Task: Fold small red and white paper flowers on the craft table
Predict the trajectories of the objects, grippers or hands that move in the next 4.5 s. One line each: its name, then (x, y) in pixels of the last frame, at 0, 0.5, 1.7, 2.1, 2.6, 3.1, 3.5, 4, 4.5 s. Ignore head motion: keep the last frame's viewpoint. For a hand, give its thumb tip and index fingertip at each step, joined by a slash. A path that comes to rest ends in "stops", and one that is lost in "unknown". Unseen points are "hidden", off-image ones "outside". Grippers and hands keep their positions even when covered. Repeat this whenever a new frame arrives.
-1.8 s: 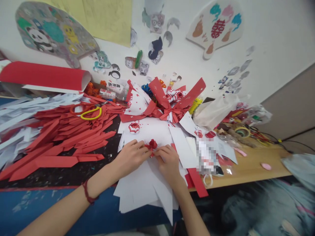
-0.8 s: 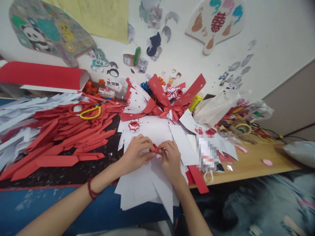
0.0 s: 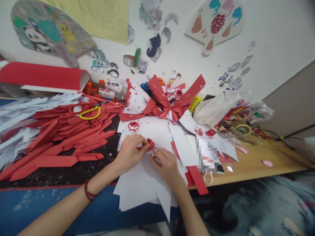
left hand: (149, 145)/(147, 148) (148, 144)/(149, 142) (148, 148)/(153, 144) (148, 148)/(152, 144) (149, 148)/(152, 143) (148, 149)/(154, 147) (147, 149)/(153, 148) (148, 149)/(152, 147) (145, 148)/(150, 149)
right hand: (154, 156)/(153, 160) (160, 148)/(158, 152) (156, 152)/(153, 147) (156, 153)/(153, 147) (159, 152)/(155, 148) (158, 151)/(155, 150) (158, 152)/(155, 151) (157, 152)/(154, 151) (155, 151)/(152, 150)

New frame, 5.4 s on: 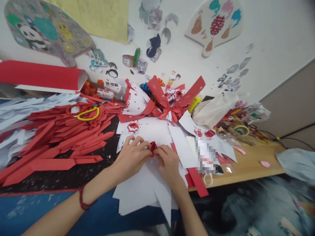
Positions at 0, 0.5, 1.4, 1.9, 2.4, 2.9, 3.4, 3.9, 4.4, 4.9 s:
left hand: (150, 154)/(151, 156) (150, 150)/(149, 153) (150, 149)/(148, 152) (149, 147)/(147, 151) (152, 152)/(148, 152) (150, 151)/(148, 154) (151, 151)/(148, 154) (150, 151)/(148, 153) (148, 144)/(146, 149) (152, 155)/(145, 155)
right hand: (159, 154)/(154, 156) (151, 158)/(156, 158) (153, 159)/(154, 167) (152, 159)/(154, 169) (153, 159)/(155, 169) (150, 161)/(152, 169) (151, 160)/(152, 168) (150, 160)/(152, 167) (152, 159)/(155, 169) (159, 155)/(157, 156)

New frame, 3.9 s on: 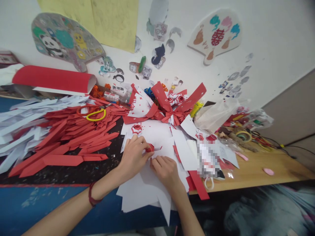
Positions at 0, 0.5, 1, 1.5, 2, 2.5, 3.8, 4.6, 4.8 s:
small red and white paper flower: (150, 149) (150, 149) (155, 143) (157, 144) (158, 144) (154, 145) stops
left hand: (153, 151)/(150, 153) (151, 144)/(148, 149) (155, 154)/(148, 154) (149, 151)/(148, 153) (153, 150)/(150, 148) (154, 151)/(153, 152) (152, 153)/(155, 151) stops
right hand: (152, 159)/(154, 166) (155, 158)/(156, 168) (161, 155)/(159, 156) (167, 152)/(165, 152) (163, 152)/(165, 147) (159, 156)/(160, 150) (164, 151)/(163, 153) (159, 154)/(158, 152) (159, 153)/(158, 151)

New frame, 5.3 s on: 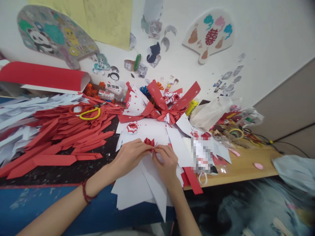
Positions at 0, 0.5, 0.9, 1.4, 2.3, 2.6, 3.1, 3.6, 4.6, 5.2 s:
small red and white paper flower: (150, 143) (150, 143) (148, 141) (144, 139) (146, 144) (145, 144) (144, 137) stops
left hand: (149, 151)/(153, 148) (148, 150)/(151, 148) (146, 147)/(146, 149) (142, 146)/(143, 146) (145, 146)/(144, 147) (145, 144)/(143, 146) (143, 140)/(143, 141) (141, 138)/(140, 140) (145, 142)/(142, 130) (143, 141)/(144, 131)
right hand: (156, 152)/(152, 151) (155, 153)/(151, 152) (153, 149)/(150, 151) (150, 143)/(146, 147) (153, 145)/(149, 148) (149, 142)/(149, 144) (146, 145)/(148, 146) (146, 145)/(146, 149) (150, 144)/(147, 142) (153, 139)/(152, 133)

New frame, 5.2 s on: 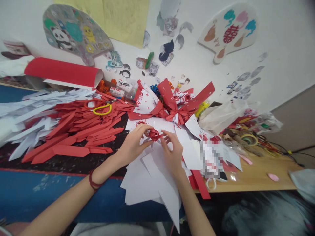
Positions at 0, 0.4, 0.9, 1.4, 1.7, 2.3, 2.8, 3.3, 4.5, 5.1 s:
left hand: (153, 140)/(155, 129) (155, 142)/(159, 130) (154, 139)/(156, 133) (151, 140)/(156, 138) (151, 140)/(155, 138) (148, 138)/(151, 140) (148, 140)/(153, 142) (150, 139)/(152, 138) (148, 140)/(152, 140) (149, 140)/(149, 141)
right hand: (164, 139)/(162, 132) (159, 142)/(160, 131) (156, 144)/(158, 134) (157, 143)/(159, 133) (156, 144)/(158, 134) (157, 143)/(158, 134) (157, 143)/(158, 134) (158, 142)/(158, 133) (156, 146)/(155, 135) (156, 148)/(154, 136)

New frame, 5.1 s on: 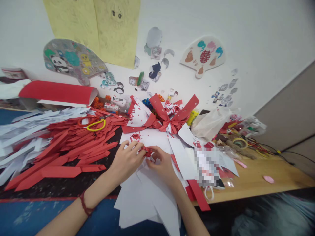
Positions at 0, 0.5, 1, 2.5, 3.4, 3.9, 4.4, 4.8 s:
right hand: (150, 160)/(148, 148) (151, 156)/(150, 148) (150, 158)/(149, 146) (151, 160)/(151, 166) (151, 162)/(151, 164) (151, 161)/(151, 165) (148, 159)/(148, 159) (148, 159)/(147, 161)

